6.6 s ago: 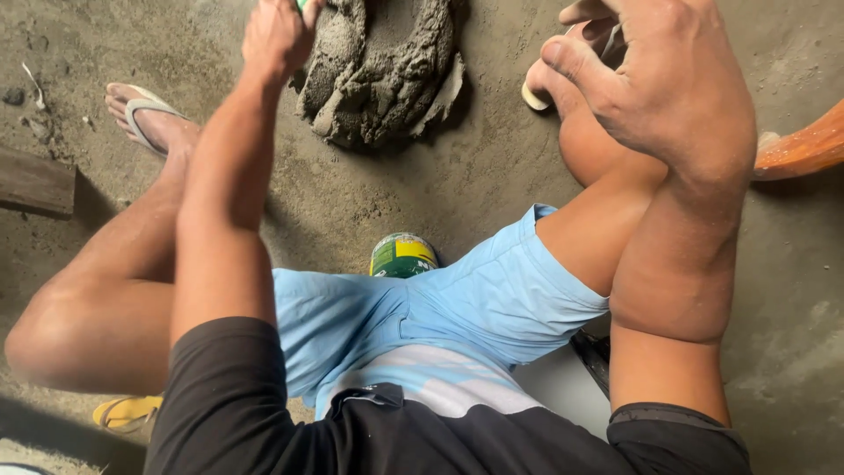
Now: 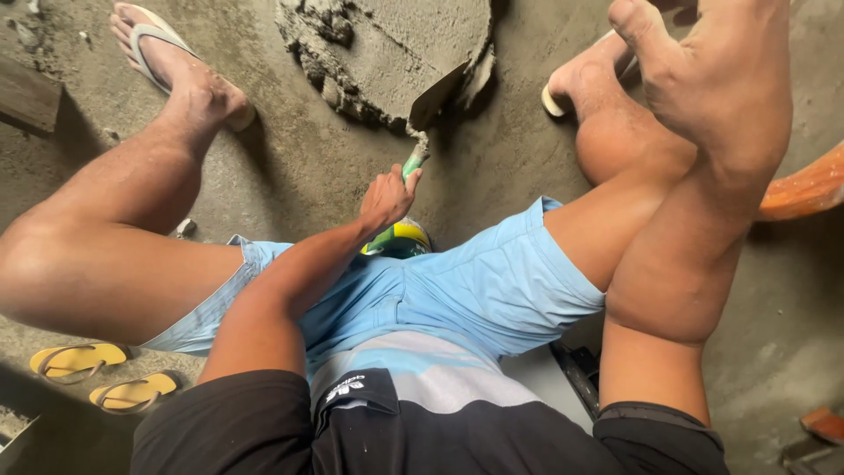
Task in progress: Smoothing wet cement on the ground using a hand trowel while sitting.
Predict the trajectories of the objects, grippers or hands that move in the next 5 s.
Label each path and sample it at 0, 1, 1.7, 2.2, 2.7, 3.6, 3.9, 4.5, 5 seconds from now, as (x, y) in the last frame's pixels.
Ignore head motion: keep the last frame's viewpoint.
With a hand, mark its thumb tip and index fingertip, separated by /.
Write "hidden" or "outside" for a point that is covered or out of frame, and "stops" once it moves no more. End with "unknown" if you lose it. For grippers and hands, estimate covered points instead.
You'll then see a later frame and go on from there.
green-handled trowel: (421, 132) (362, 71) (411, 62) (378, 114) (360, 37) hidden hidden outside outside
left hand: (418, 169)/(401, 183) (358, 110)/(404, 130) (420, 278)/(389, 265) (449, 253)/(437, 253) (427, 246)/(405, 259) (392, 308)/(407, 302) (473, 306)/(526, 221) (531, 225)/(525, 180) (486, 371)/(495, 306)
right hand: outside/(651, 11) (372, 129)/(389, 113) (407, 90)/(415, 89) (384, 134)/(421, 143) (368, 57)/(402, 74) unknown

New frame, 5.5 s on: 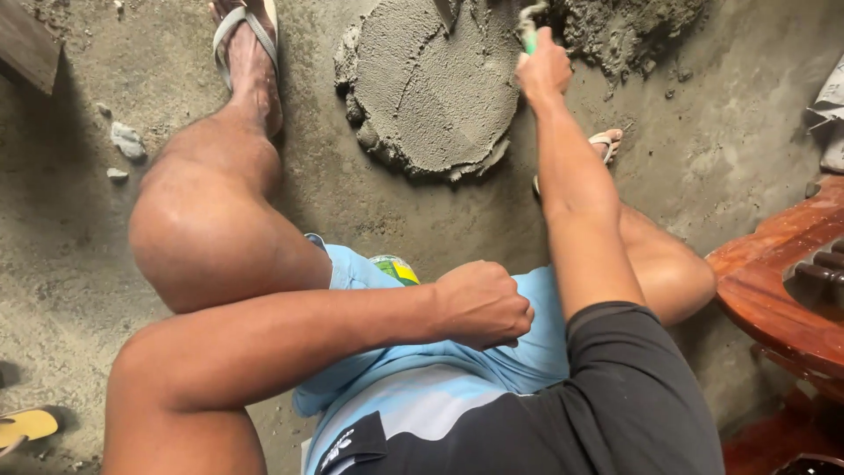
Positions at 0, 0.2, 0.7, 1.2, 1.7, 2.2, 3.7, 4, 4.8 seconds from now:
green-handled trowel: (526, 20) (485, 48) (513, 101) (463, 51) (464, 169) (531, 54) (463, 81) (419, 83) (455, 139)
left hand: (516, 343)/(500, 322) (506, 328)/(489, 325) (507, 349)/(497, 329) (514, 343)/(504, 325) (517, 352)/(511, 330) (515, 341)/(502, 331) (520, 355)/(498, 320) (523, 357)/(504, 326) (509, 364)/(489, 332)
right hand: (529, 61)/(536, 48) (494, 79)/(494, 69) (510, 143)/(516, 118) (465, 82)/(469, 78) (491, 184)/(482, 171) (526, 99)/(534, 78) (471, 133)/(476, 118) (448, 99)/(441, 106) (459, 184)/(468, 175)

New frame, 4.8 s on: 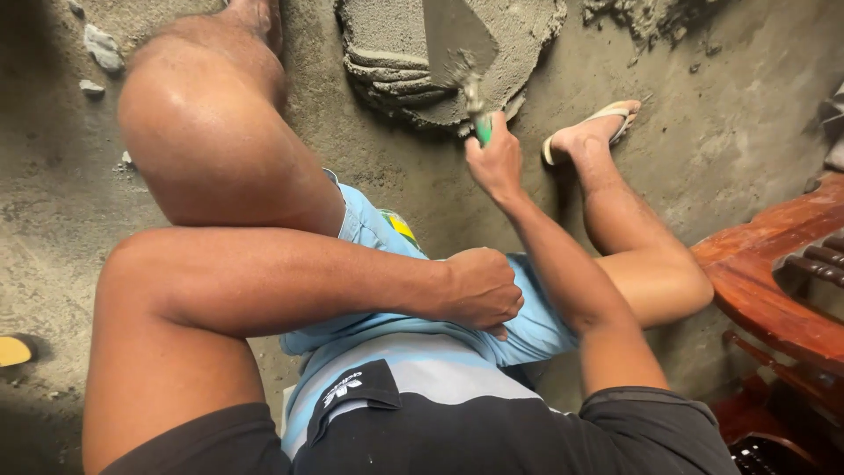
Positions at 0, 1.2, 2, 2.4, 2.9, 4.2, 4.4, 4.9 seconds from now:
green-handled trowel: (472, 92) (422, 135) (519, 121) (471, 103) (438, 114) (494, 108) (424, 103) (526, 113)
left hand: (509, 332)/(491, 299) (502, 330)/(475, 298) (498, 333)/(472, 302) (493, 335)/(470, 304) (497, 331)/(471, 302) (488, 332)/(463, 304) (493, 325)/(466, 299) (488, 332)/(463, 301)
right hand: (471, 142)/(482, 133) (425, 151)/(422, 174) (523, 135)/(516, 156) (479, 122)/(476, 145) (443, 128)/(441, 152) (497, 128)/(490, 153) (437, 117)/(436, 146) (521, 120)/(518, 150)

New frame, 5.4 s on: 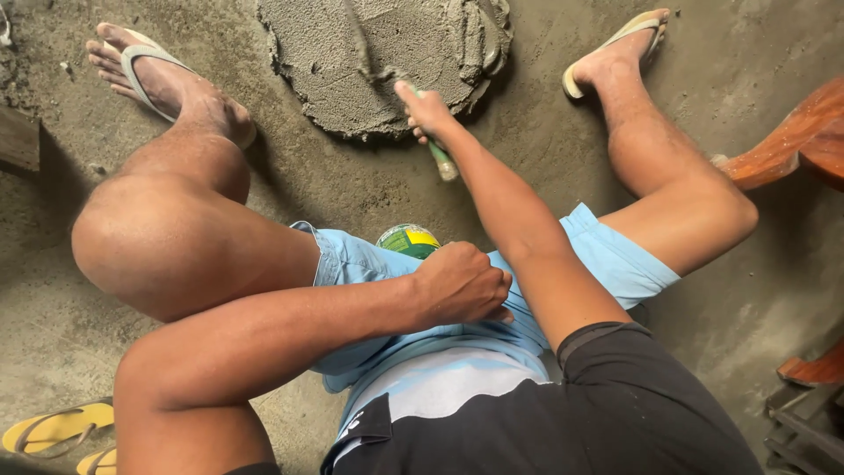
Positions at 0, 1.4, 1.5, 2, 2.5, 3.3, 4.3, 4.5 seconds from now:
green-handled trowel: (388, 74) (508, 67) (509, 69) (461, 133) (529, 85) (456, 67) (504, 23) (505, 13)
left hand: (515, 314)/(479, 292) (524, 332)/(490, 301) (524, 333)/(488, 304) (512, 326)/(482, 303) (510, 324)/(478, 303) (501, 336)/(464, 312) stops
right hand: (400, 87)/(408, 116) (508, 73)/(516, 107) (506, 78)/(511, 114) (464, 152)/(487, 161) (513, 105)/(518, 126) (440, 61)/(424, 81) (482, 51)/(485, 58) (488, 42)/(494, 49)

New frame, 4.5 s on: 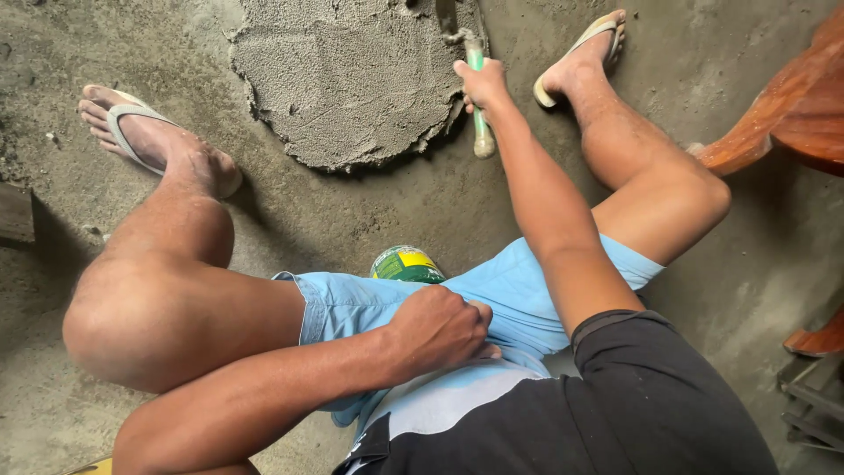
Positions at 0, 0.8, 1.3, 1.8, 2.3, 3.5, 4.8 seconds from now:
green-handled trowel: (468, 38) (458, 48) (454, 11) (427, 77) (448, 10) (499, 65) (425, 74)
left hand: (500, 348)/(458, 328) (501, 345)/(458, 326) (505, 329)/(459, 311) (519, 342)/(466, 315) (520, 334)/(466, 313) (506, 340)/(464, 314) (501, 329)/(463, 305)
right hand: (456, 66)/(462, 72) (462, 83)/(464, 78) (457, 42)/(473, 39) (457, 84)/(454, 85) (458, 42)/(470, 35) (492, 91)/(505, 102) (423, 146)/(434, 110)

